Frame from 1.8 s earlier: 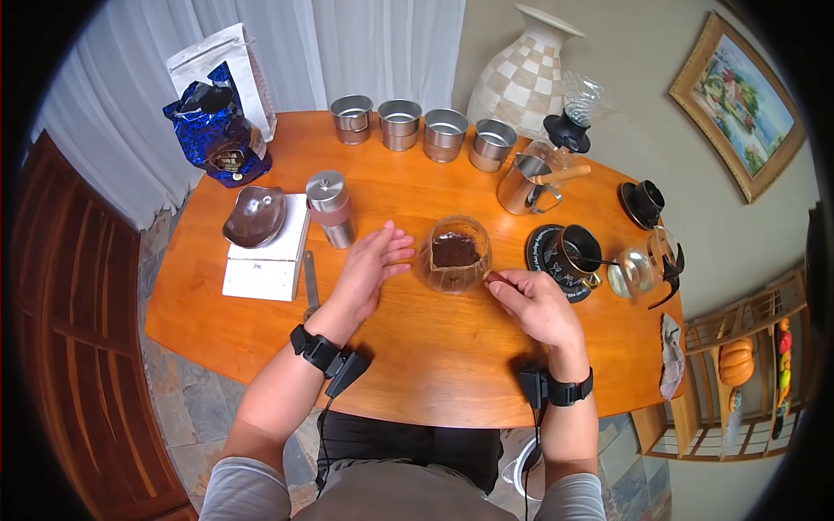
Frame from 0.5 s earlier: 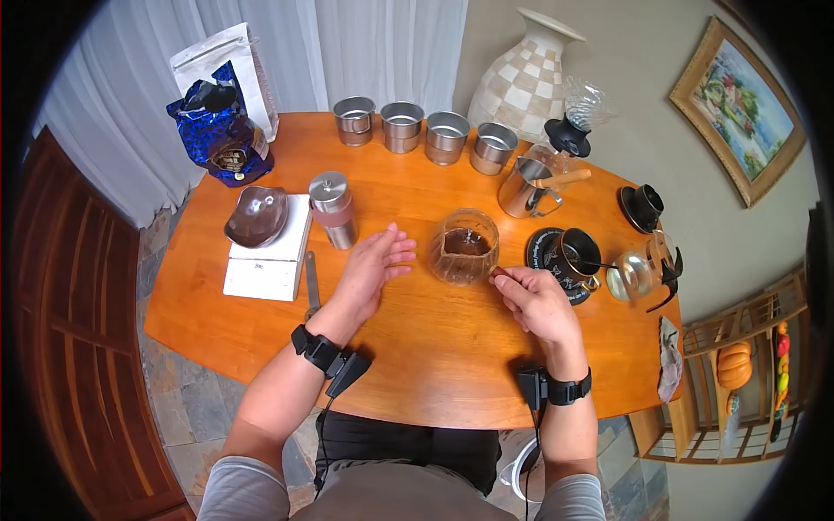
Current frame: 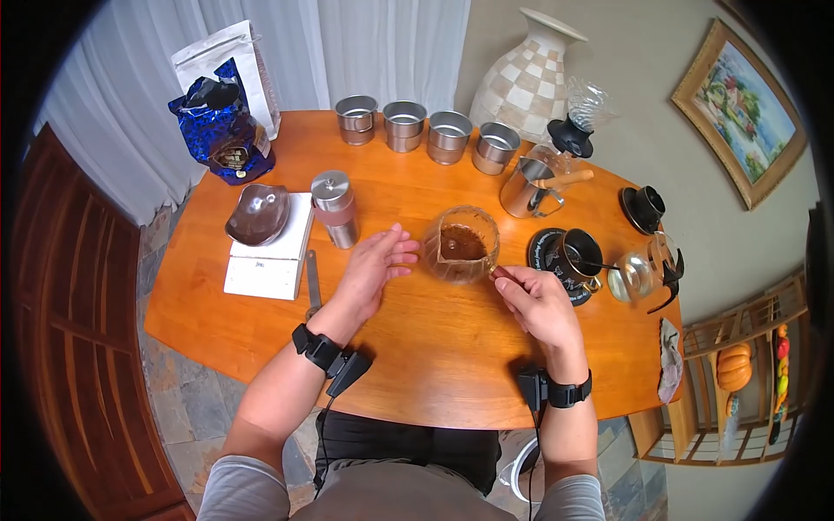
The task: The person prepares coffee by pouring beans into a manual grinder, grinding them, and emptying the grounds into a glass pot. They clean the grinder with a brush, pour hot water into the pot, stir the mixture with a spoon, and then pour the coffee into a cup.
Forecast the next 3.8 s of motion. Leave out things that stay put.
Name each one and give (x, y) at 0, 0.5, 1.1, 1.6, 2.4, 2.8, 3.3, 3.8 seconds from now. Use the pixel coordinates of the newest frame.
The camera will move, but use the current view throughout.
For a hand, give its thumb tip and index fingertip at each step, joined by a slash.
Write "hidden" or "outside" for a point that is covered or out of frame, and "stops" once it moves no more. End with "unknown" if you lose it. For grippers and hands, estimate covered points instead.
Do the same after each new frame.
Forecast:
ribbed glass pot with wooden handle: (460, 245) (453, 249) (462, 248) (470, 242) (464, 243) (478, 236) (473, 233) (474, 244)

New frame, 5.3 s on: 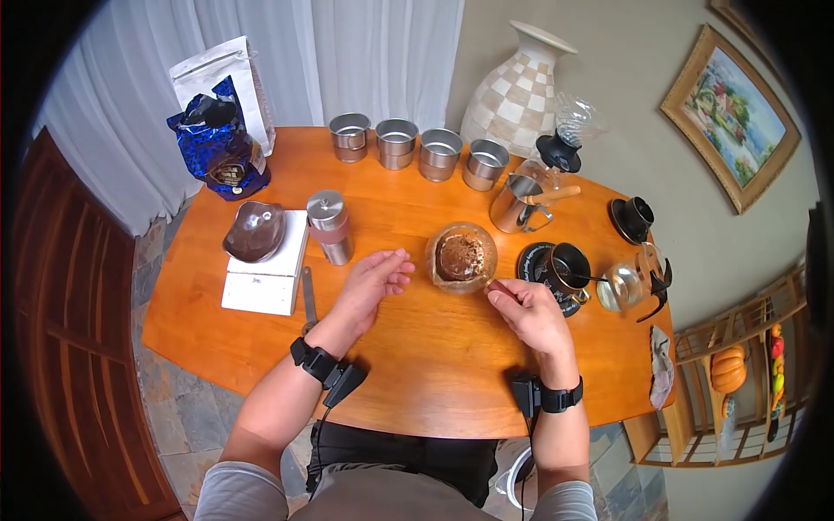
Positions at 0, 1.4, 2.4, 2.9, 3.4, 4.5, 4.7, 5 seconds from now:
ribbed glass pot with wooden handle: (461, 258) (465, 257) (457, 261) (451, 267) (444, 270) (453, 264) stops
right hand: (493, 292)/(491, 298) (492, 295)/(492, 295) (491, 295)/(487, 299) (489, 298)/(484, 304) (482, 303)/(473, 308) (492, 292)/(485, 308) stops

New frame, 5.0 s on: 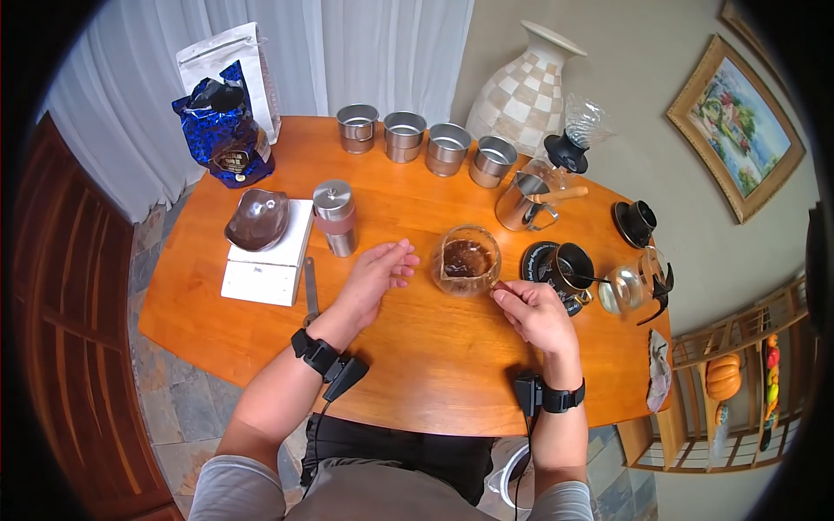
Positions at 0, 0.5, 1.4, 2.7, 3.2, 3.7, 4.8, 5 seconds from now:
right hand: (498, 291)/(497, 306) (500, 287)/(494, 296) (501, 288)/(491, 289) (497, 293)/(488, 293) (494, 299)/(497, 289) (496, 294)/(487, 296) (505, 287)/(497, 296) (505, 287)/(498, 299)

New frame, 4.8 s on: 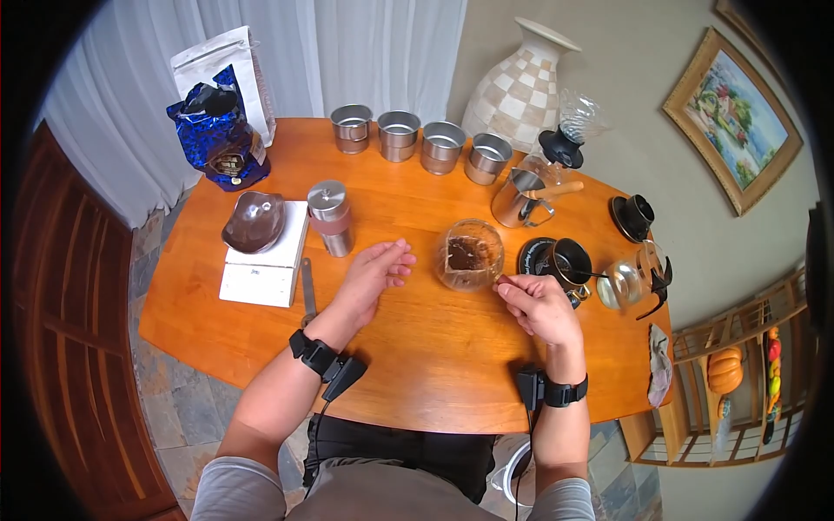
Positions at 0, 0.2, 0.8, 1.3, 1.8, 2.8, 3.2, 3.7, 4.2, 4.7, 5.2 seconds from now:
ribbed glass pot with wooden handle: (469, 255) (471, 252) (460, 253) (451, 276) (465, 282) (461, 275) (467, 268) (455, 280) (462, 284) (447, 290) (467, 275)
right hand: (501, 284)/(493, 293) (502, 284)/(495, 296) (495, 285)/(488, 297) (494, 302)/(488, 313) (502, 317)/(496, 332) (501, 304)/(494, 318) (499, 300)/(493, 312) (494, 305)/(490, 319) (494, 316)/(491, 326) (488, 319)/(483, 331) (497, 318)/(496, 321)

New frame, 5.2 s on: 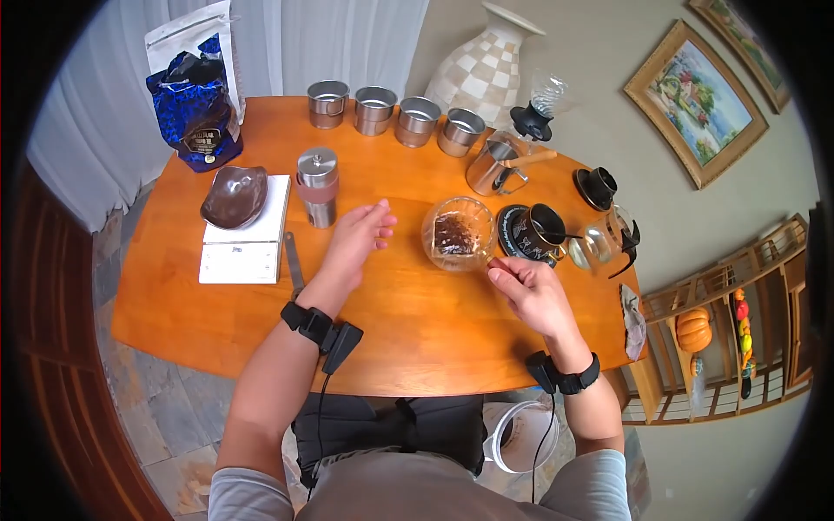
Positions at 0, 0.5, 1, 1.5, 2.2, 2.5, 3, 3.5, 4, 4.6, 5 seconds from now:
ribbed glass pot with wooden handle: (459, 234) (455, 238) (440, 246) (444, 247) (436, 251) (436, 246) (435, 252) (442, 237) (440, 210) (443, 219) (445, 218)
right hand: (492, 272)/(488, 277) (487, 275)/(480, 286) (480, 276)/(474, 285) (483, 277)/(476, 284) (478, 284)/(471, 288) (477, 276)/(471, 281) (478, 281)/(473, 289) (481, 273)/(470, 278) (482, 242)/(477, 245) (487, 244)/(479, 253) (486, 250)/(477, 256)

